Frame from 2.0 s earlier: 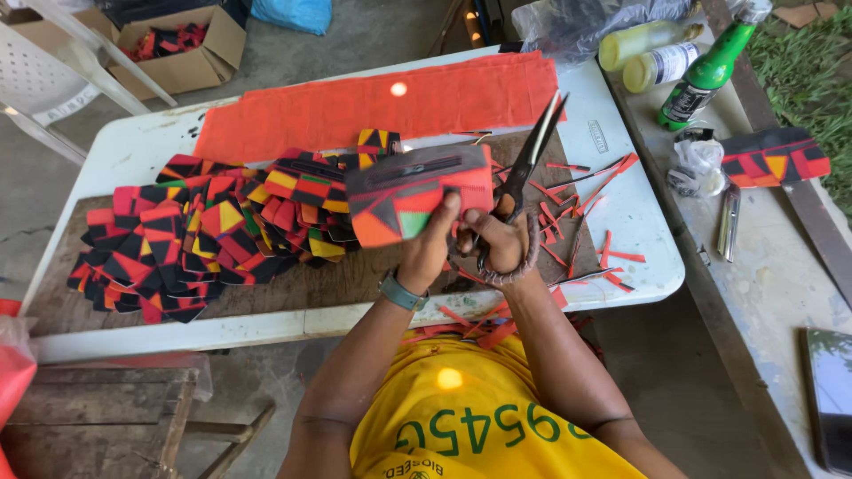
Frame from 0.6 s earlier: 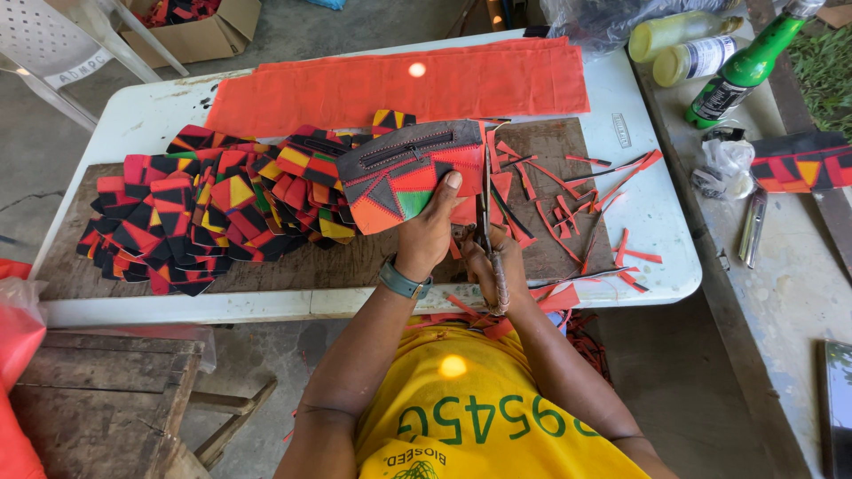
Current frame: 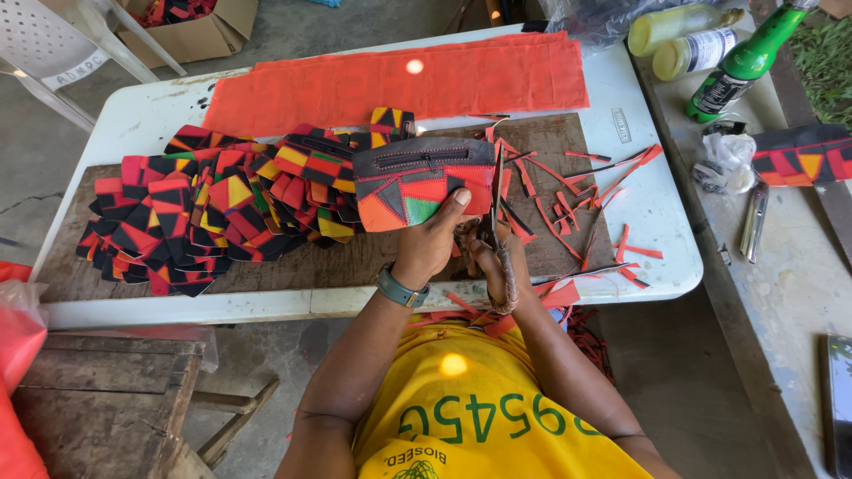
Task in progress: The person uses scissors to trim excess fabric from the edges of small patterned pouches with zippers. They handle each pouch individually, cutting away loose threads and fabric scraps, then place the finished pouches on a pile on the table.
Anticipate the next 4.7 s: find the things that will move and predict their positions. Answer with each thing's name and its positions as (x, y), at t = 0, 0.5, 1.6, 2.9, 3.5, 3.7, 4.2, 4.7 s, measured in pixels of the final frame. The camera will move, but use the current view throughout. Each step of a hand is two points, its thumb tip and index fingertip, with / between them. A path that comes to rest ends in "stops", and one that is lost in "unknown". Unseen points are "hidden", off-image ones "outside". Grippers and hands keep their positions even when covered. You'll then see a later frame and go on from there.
large black scissors: (494, 217) (496, 217) (507, 212) (578, 187) (517, 187) (549, 170) (516, 204) (576, 176)
patchwork zipper pouch with green triangle: (423, 182) (426, 177) (438, 195) (428, 198) (440, 206) (435, 202) (438, 201) (429, 199)
left hand: (459, 195)/(461, 184) (463, 196)/(462, 182) (472, 212)/(472, 199) (455, 230)/(454, 200) (464, 234)/(461, 212) (457, 233)/(456, 207) (468, 230)/(463, 207) (451, 222)/(450, 198)
right hand: (472, 242)/(467, 243) (473, 240)/(465, 246) (479, 237)/(473, 230) (544, 203)/(546, 216) (502, 208)/(508, 206) (526, 196)/(528, 195) (488, 221)/(502, 216) (546, 191)/(547, 200)

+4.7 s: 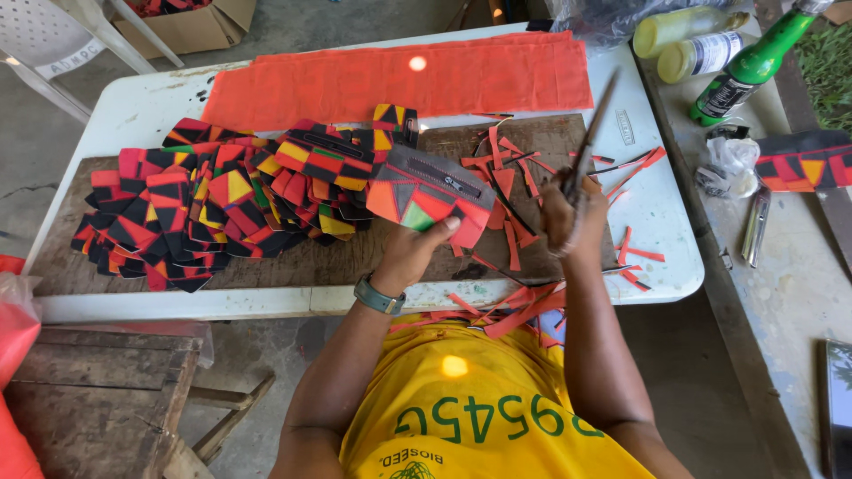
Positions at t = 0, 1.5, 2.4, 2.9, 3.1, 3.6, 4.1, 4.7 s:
large black scissors: (578, 173) (599, 220) (596, 196) (564, 228) (546, 268) (599, 218) (554, 217) (489, 234)
patchwork zipper pouch with green triangle: (430, 196) (370, 151) stops
patchwork zipper pouch with yellow, green and grey patches: hidden (471, 178) (533, 188) (521, 268) (518, 318) (501, 218) (434, 151) (420, 124)
left hand: (452, 220)/(451, 196) (462, 196)/(461, 187) (441, 233)/(446, 229) (507, 266)/(509, 210) (497, 296)/(505, 258) (500, 259)/(499, 234) (454, 193)/(460, 159) (449, 168)/(448, 136)
right hand: (548, 188)/(548, 197) (580, 236)/(564, 245) (543, 227)/(545, 192) (547, 271)/(541, 249) (548, 309)/(540, 288) (561, 249)/(556, 240) (531, 241)/(517, 249) (476, 259)/(471, 241)

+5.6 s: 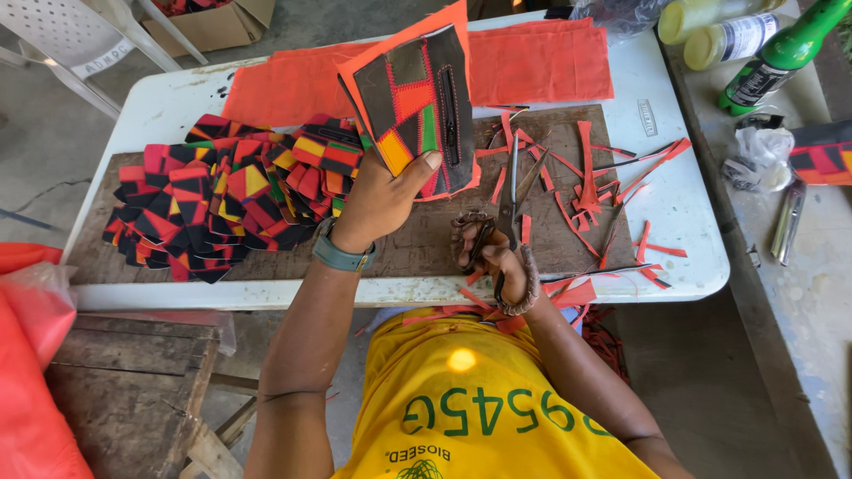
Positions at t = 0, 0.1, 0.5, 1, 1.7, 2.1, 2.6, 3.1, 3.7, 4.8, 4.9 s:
large black scissors: (507, 220) (498, 219) (481, 231) (482, 231) (486, 229) (491, 233) (497, 233) (495, 234) (503, 235) (512, 233) (511, 233)
patchwork zipper pouch with yellow, green and grey patches: (414, 109) (410, 105) (413, 113) (415, 116) (421, 118) (435, 136) (437, 149) (437, 152) (455, 173) (466, 196) (464, 196)
left hand: (437, 155)/(435, 128) (433, 152)/(432, 126) (443, 158)/(442, 135) (444, 160)/(443, 141) (443, 159)/(444, 135) (434, 157)/(434, 144) (439, 170)/(442, 162) (439, 171)/(445, 150) (451, 190)/(459, 170) (463, 189)/(467, 171) (462, 188)/(467, 172)
right hand: (489, 250)/(468, 236) (481, 254)/(465, 234) (463, 250)/(460, 233) (465, 246)/(462, 245) (464, 245)/(459, 249) (467, 247)/(464, 248) (473, 245)/(472, 249) (472, 248)/(465, 251) (479, 246)/(477, 256) (485, 241)/(474, 224) (483, 250)/(474, 238)

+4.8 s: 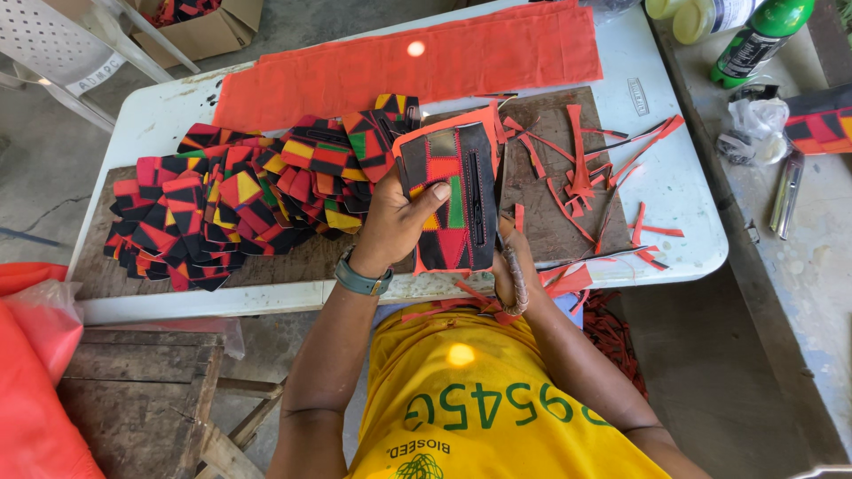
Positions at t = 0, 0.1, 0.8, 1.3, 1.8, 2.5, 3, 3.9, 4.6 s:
large black scissors: (501, 226) (501, 226) (506, 224) (506, 222) (526, 197) (555, 164) (507, 206) (483, 215) (484, 209)
patchwork zipper pouch with yellow, green and grey patches: (449, 193) (447, 193) (459, 207) (456, 209) (449, 235) (446, 181) (385, 155) (396, 161) (405, 171)
left hand: (445, 186)/(449, 168) (444, 185)/(449, 169) (455, 197)/(457, 179) (454, 199)/(456, 176) (455, 221)/(468, 189) (496, 205)/(493, 197) (435, 161)/(433, 141) (446, 167)/(449, 159) (458, 184)/(458, 175)
right hand: (474, 236)/(463, 220) (473, 245)/(464, 233) (476, 236)/(465, 225) (478, 238)/(469, 237) (504, 216)/(490, 221) (504, 195)/(514, 190) (468, 244)/(481, 240) (460, 224)/(462, 232) (465, 224)/(461, 230)

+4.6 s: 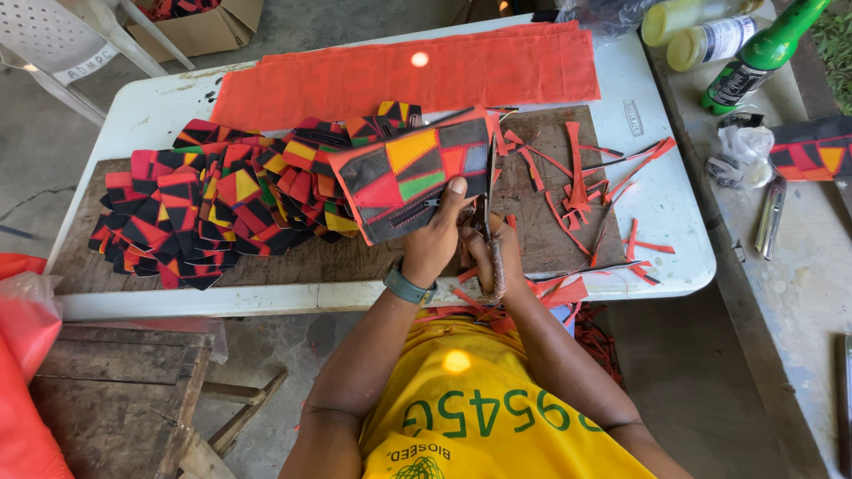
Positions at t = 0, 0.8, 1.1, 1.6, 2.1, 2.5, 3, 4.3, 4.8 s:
large black scissors: (486, 216) (500, 222) (502, 220) (491, 233) stops
patchwork zipper pouch with yellow, green and grey patches: (413, 173) (428, 191) (430, 193) (410, 131) (426, 138) (425, 142) (422, 141) (432, 141) (437, 146)
left hand: (465, 190)/(464, 181) (471, 214)/(478, 211) (467, 216)/(471, 208) (432, 180)/(438, 153) (431, 186)/(444, 159) (434, 189)/(445, 157) (431, 188)/(440, 158) (437, 185)/(444, 154) (440, 186)/(444, 167)
right hand: (467, 230)/(462, 235) (473, 235)/(468, 243) (483, 240)/(471, 243) (475, 254)/(462, 258) (463, 258)/(458, 244) (463, 259)/(458, 243) (469, 258)/(469, 263) (470, 256)/(469, 256) (469, 263)/(467, 262)

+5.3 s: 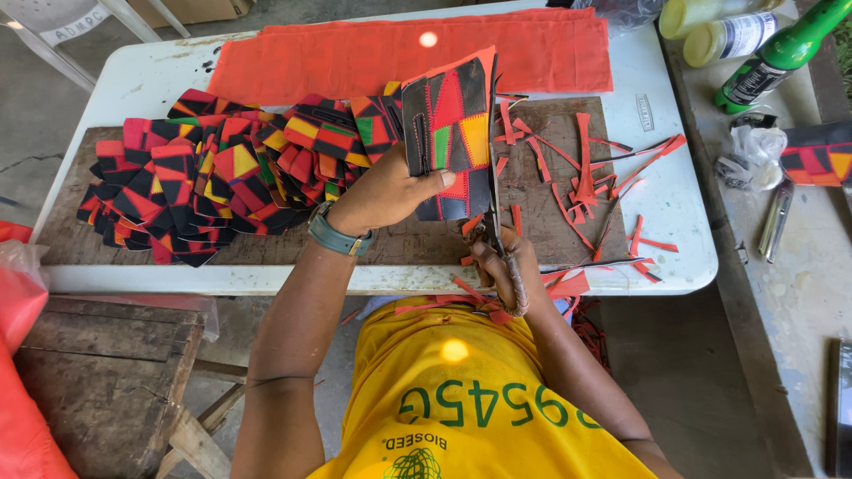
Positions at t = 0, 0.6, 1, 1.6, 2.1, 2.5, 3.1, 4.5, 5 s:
large black scissors: (494, 229) (497, 230) (499, 229) (503, 231) (507, 225) (512, 226) (524, 226) (498, 210) (501, 211)
patchwork zipper pouch with yellow, green and grey patches: (450, 137) (447, 149) (456, 163) (461, 178) (470, 200) (473, 212) (451, 226) (428, 154) (430, 154)
left hand: (453, 177)/(459, 155) (452, 189)/(461, 157) (456, 199)/(466, 167) (458, 177)/(465, 155) (469, 195)/(474, 176) (472, 208)/(475, 190) (456, 219)/(467, 202) (476, 162)/(479, 154) (479, 164)/(480, 157)
right hand: (474, 246)/(477, 253) (475, 244)/(468, 251) (471, 241)/(469, 250) (471, 241)/(468, 250) (478, 238)/(470, 237) (478, 234)/(469, 222) (498, 238)/(496, 255) (475, 229)/(470, 221) (477, 226)/(476, 226)

